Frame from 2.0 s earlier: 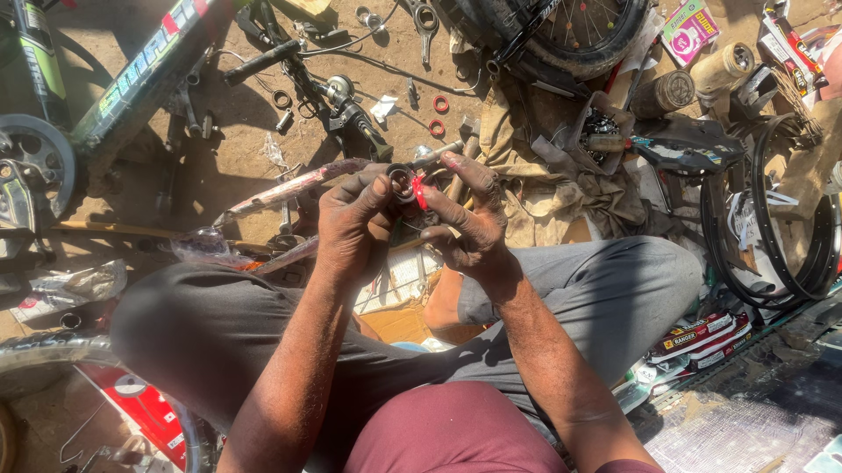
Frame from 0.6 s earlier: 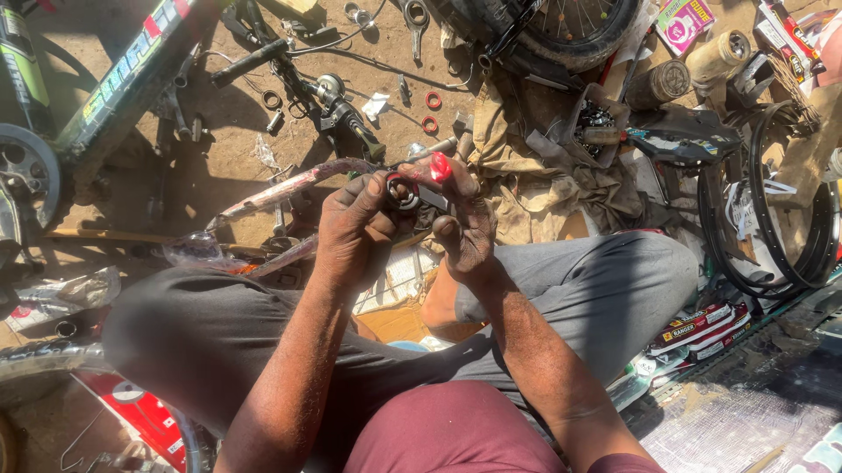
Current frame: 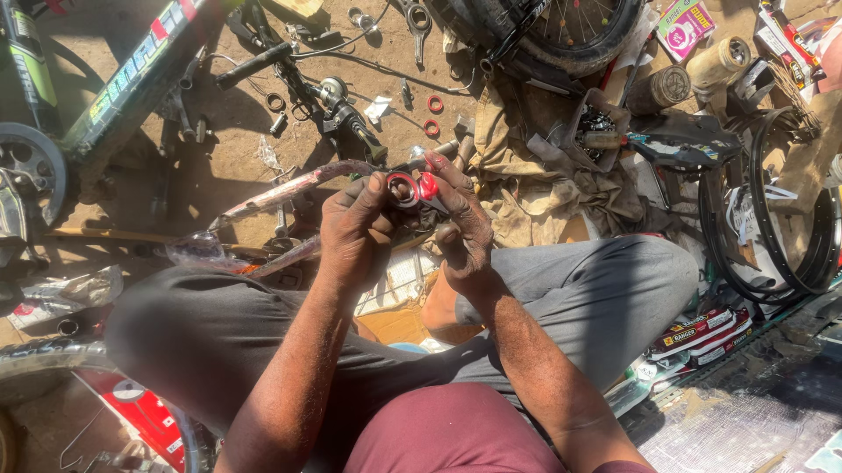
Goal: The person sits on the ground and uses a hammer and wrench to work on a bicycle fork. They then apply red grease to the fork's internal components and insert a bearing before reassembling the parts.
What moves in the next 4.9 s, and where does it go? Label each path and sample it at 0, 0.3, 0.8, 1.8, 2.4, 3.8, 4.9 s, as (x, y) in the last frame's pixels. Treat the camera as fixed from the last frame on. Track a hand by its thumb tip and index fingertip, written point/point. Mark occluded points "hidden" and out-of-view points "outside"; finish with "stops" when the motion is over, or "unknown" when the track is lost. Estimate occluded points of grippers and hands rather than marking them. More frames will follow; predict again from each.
small metal bearing cup: (401, 189) (404, 187) (393, 179) (397, 180) (411, 118) (404, 106) (404, 106)
plastic-wrapped bicycle fork: (347, 168) (347, 168) (347, 168) (347, 168) (347, 168) (383, 174) (303, 228)
left hand: (372, 177)/(396, 184) (381, 186)/(395, 182) (386, 198)/(380, 188) (377, 186)/(382, 187) (338, 145)/(334, 137) (424, 160)/(419, 151) (327, 115)/(314, 116)
right hand: (448, 231)/(431, 173) (440, 244)/(427, 194) (436, 266)/(434, 197) (408, 260)/(419, 206) (407, 129)/(424, 60) (594, 84)/(658, 14) (394, 225)/(406, 148)

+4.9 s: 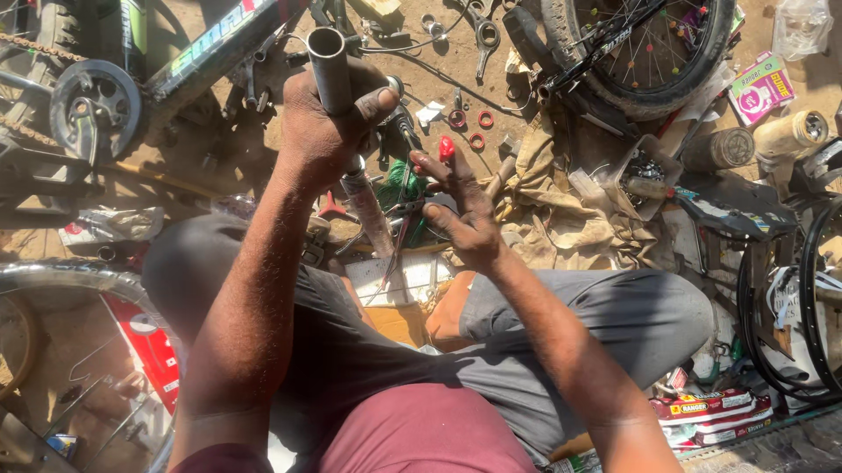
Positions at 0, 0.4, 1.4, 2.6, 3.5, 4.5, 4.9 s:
plastic-wrapped bicycle fork: (353, 171) (291, 127) (280, 113) (282, 122) (194, 42) hidden (53, 56)
left hand: (394, 90)/(382, 91) (377, 54)/(370, 49) (365, 42)/(358, 42) (372, 50)/(362, 48) (320, 29)/(293, 36) (208, 67)/(284, 62) (265, 41)/(243, 30)
right hand: (428, 210)/(456, 139) (377, 195)/(398, 132) (415, 131)/(364, 111) (354, 179)/(355, 129) (358, 133)/(361, 91) (328, 121)/(312, 98) (338, 150)/(322, 85)

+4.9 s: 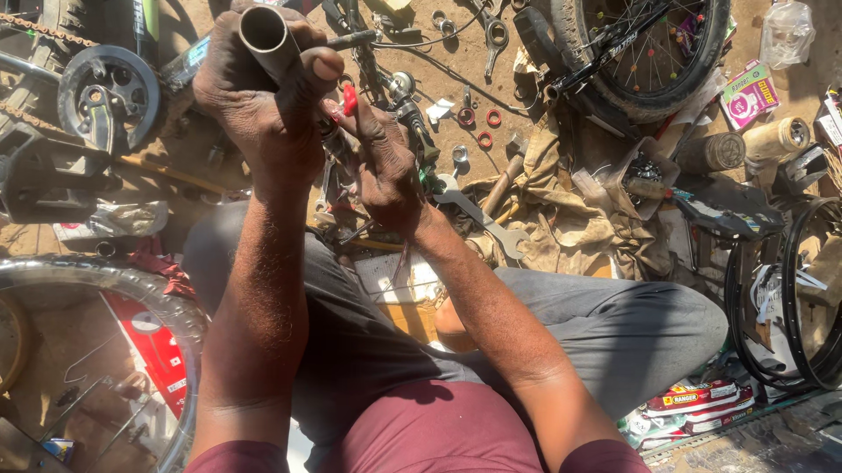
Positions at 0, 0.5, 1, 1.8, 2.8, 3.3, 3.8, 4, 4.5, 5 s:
plastic-wrapped bicycle fork: (331, 138) (316, 114) (325, 122) (379, 153) (374, 150) (375, 150) (370, 138) stops
left hand: (332, 55)/(301, 40) (360, 49)/(339, 58) (430, 121)/(398, 130) (441, 205)/(454, 177) (435, 201)/(446, 178) (440, 200)/(451, 173) (445, 182)/(453, 166) (453, 175)/(457, 156) (457, 165)/(454, 161) (457, 177)/(459, 162)
right hand: (368, 158)/(362, 94) (347, 154)/(358, 112) (496, 177)/(534, 113) (490, 245)/(479, 192) (514, 264)/(478, 259) (517, 247)/(510, 198) (514, 240)/(509, 194) (511, 239)/(520, 188) (494, 232)/(507, 183) (515, 246)/(493, 221)

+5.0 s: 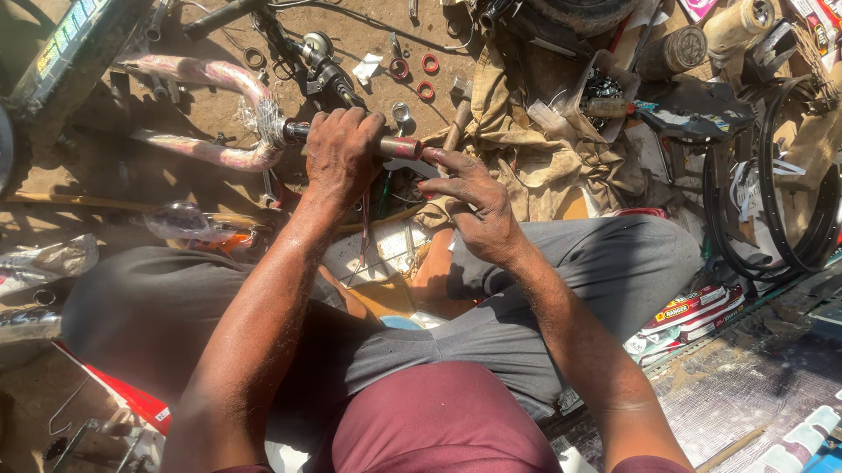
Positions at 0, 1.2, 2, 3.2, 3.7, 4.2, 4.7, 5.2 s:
plastic-wrapped bicycle fork: (271, 127) (286, 134) (315, 149) (309, 143) (319, 135) (311, 133) (311, 130) (302, 126)
left hand: (382, 146)/(377, 129) (385, 158)/(383, 144) (393, 176)/(385, 172) (367, 157)/(347, 141) (376, 157)/(365, 137) (369, 152)/(353, 138) (361, 154)/(344, 150) (347, 157)/(335, 147)
right hand: (454, 207)/(421, 187) (479, 226)/(479, 164) (671, 272)/(685, 254) (594, 265)/(630, 258) (583, 261)/(620, 239) (586, 263)/(622, 254) (577, 269)/(600, 249) (574, 272)/(598, 257)

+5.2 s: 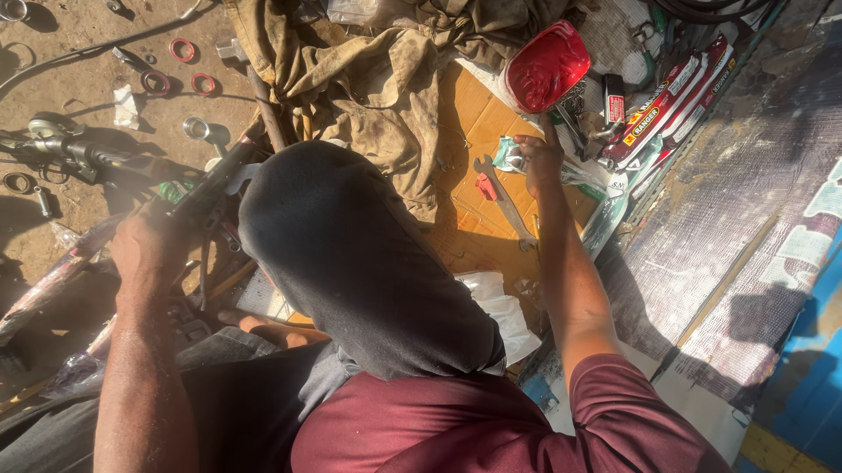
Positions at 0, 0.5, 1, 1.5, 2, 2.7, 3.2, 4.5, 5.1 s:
plastic-wrapped bicycle fork: (116, 234) (136, 229) (153, 224) stops
dirty beige rag: (374, 99) (370, 107) (350, 90) (407, 84) (343, 77) (338, 92) (347, 84) (363, 53) (363, 96)
left hand: (192, 221)/(179, 217) (26, 116)/outside (414, 61)/(379, 34) (412, 87)/(416, 87) (382, 55)/(398, 36) (365, 67)/(362, 54) (352, 46)/(359, 34) (267, 6)/(317, 13) (426, 84)/(399, 86)
right hand: (523, 150)/(543, 114) (368, 175)/(370, 152) (430, 142)/(429, 138) (339, 115)/(347, 51) (387, 220)/(373, 169) (365, 123)/(358, 109) (377, 151)/(376, 110) (522, 97)/(466, 42) (421, 120)/(428, 98)

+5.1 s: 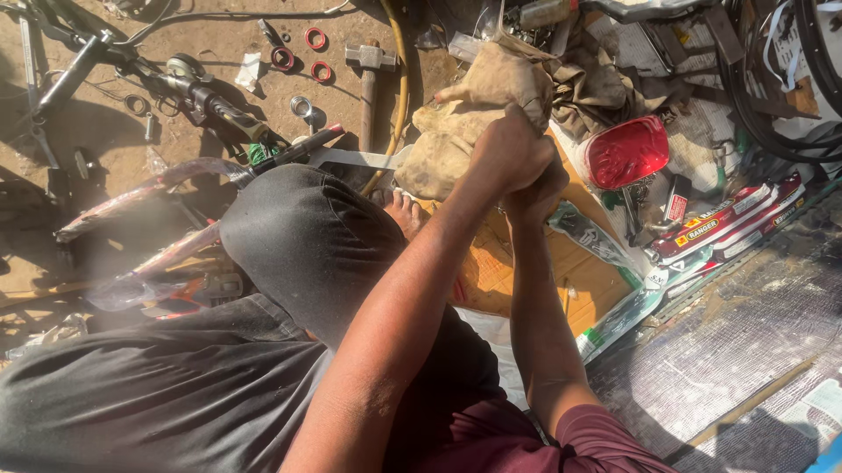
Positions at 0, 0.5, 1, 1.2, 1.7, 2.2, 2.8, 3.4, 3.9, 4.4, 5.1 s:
dirty beige rag: (474, 118) (518, 119) stops
grimy brown plastic jar: hidden hidden outside outside outside (202, 240) (250, 215) (253, 230) (265, 233) (319, 236) (359, 241)
round brown jar lid: hidden hidden outside outside outside (275, 199) (287, 210) (306, 235) (388, 173) (322, 195) (322, 195)
left hand: (547, 137)/(516, 126) (698, 145)/(668, 127) (707, 82)/(685, 65) (703, 83)/(683, 60) (704, 77)/(697, 43) (139, 252)/(158, 184) (180, 205)/(228, 177) (178, 199)/(241, 184) (169, 210)/(240, 181) (264, 204)/(314, 210) (357, 252)/(356, 223)
right hand: (519, 161)/(534, 144) (580, 32)/(582, 32) outside outside outside (219, 256)/(216, 143) (271, 265)/(235, 205) (305, 278)/(223, 256) (372, 170)/(350, 134) (358, 244)/(353, 243) (389, 253)/(388, 243)

